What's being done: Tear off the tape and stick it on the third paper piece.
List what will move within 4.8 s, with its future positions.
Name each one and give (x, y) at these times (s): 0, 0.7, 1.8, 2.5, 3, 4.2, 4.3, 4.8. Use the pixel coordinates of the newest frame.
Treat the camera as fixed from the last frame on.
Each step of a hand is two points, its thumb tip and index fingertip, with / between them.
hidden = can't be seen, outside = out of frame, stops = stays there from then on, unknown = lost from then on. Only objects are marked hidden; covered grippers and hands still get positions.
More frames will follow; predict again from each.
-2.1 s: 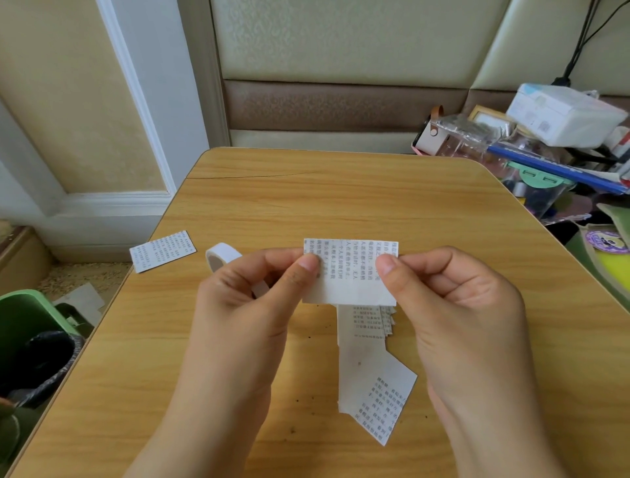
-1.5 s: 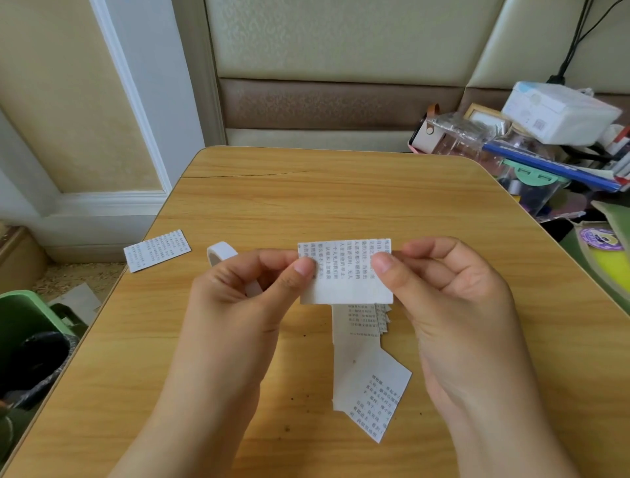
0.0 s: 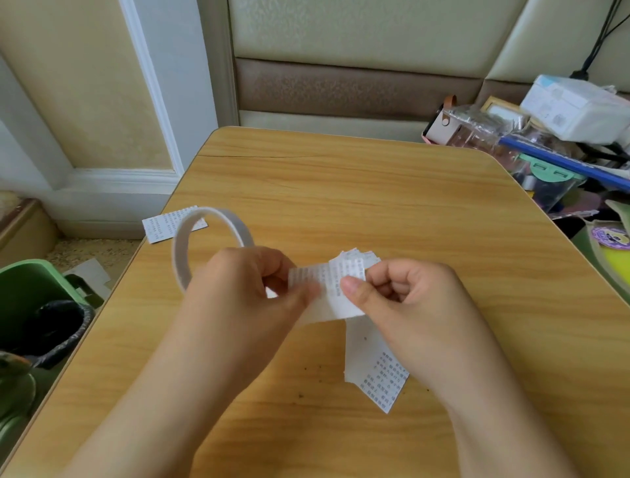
printed paper piece: (328, 292) (288, 345) (286, 349) stops
white tape roll: (214, 252) (186, 280) stops
left hand: (317, 276)/(303, 302) (292, 333)/(266, 328) (287, 343)/(270, 329) stops
right hand: (339, 276)/(354, 299) (294, 319)/(295, 329) (287, 311)/(292, 323) (275, 345)/(277, 350) (293, 322)/(296, 330) (283, 342)/(287, 355) (293, 323)/(295, 335) (284, 318)/(289, 331)

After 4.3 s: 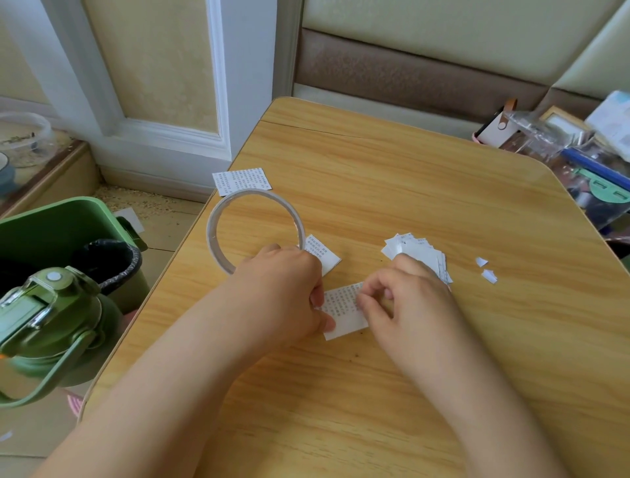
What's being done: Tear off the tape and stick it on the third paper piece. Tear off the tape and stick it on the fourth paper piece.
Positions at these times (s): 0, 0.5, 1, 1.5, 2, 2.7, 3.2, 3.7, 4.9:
printed paper piece: (345, 310) (344, 313) (347, 311) (348, 313) (341, 314) (371, 307) stops
white tape roll: (256, 235) (256, 235) (254, 234) (255, 235) (253, 236) (312, 215) (467, 253) (480, 253) (445, 229)
left hand: (344, 310)/(328, 295) (344, 310)/(328, 294) (339, 311)/(327, 295) (339, 311)/(325, 295) (339, 309)/(327, 294) (349, 247)/(408, 230) (461, 267)/(489, 246) (497, 282)/(512, 248) (479, 240)/(473, 266)
right hand: (351, 291)/(351, 302) (342, 285)/(346, 297) (351, 291)/(353, 299) (345, 293)/(347, 302) (337, 297)/(340, 304) (421, 264)/(415, 234) (483, 254)/(477, 219) (497, 244)/(488, 233) (468, 241)/(506, 191)

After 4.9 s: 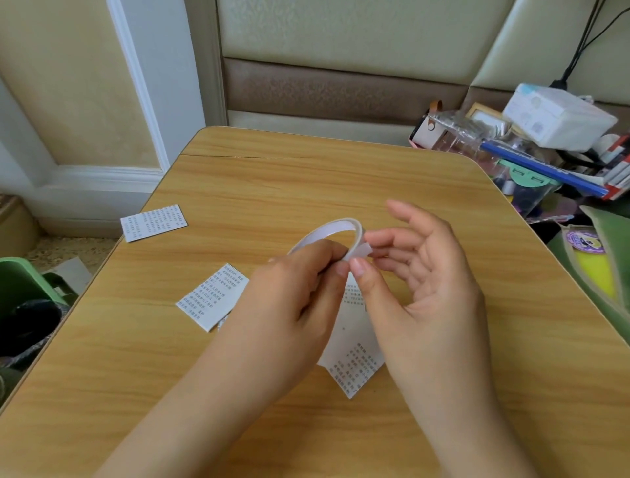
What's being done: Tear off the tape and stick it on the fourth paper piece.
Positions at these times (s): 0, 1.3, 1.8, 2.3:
white tape roll: (325, 251) (336, 283) (298, 275) (301, 290)
small piece of white tape: (362, 250) (353, 251) (361, 214) (338, 216)
left hand: (355, 259)/(360, 284) (326, 251)/(348, 281) (325, 252)/(341, 201) (321, 252)/(359, 224)
right hand: (352, 259)/(373, 206) (355, 274)/(348, 282) (409, 245)/(361, 215) (374, 269)/(339, 212)

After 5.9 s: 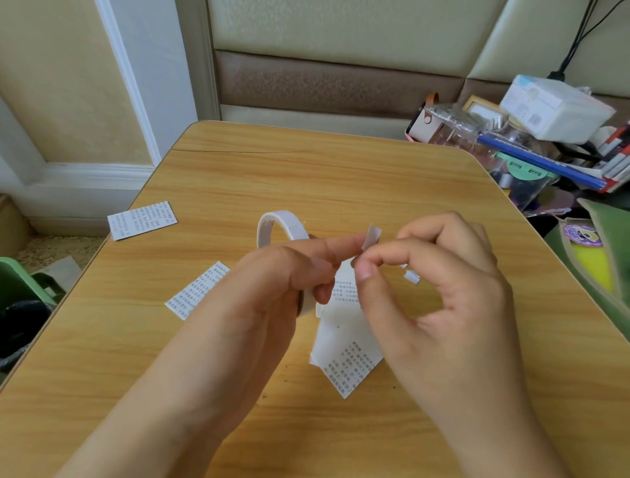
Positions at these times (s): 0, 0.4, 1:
white tape roll: hidden (271, 233) (288, 250)
right hand: (363, 258)/(354, 267) (371, 251)/(372, 268) (381, 248)/(369, 251)

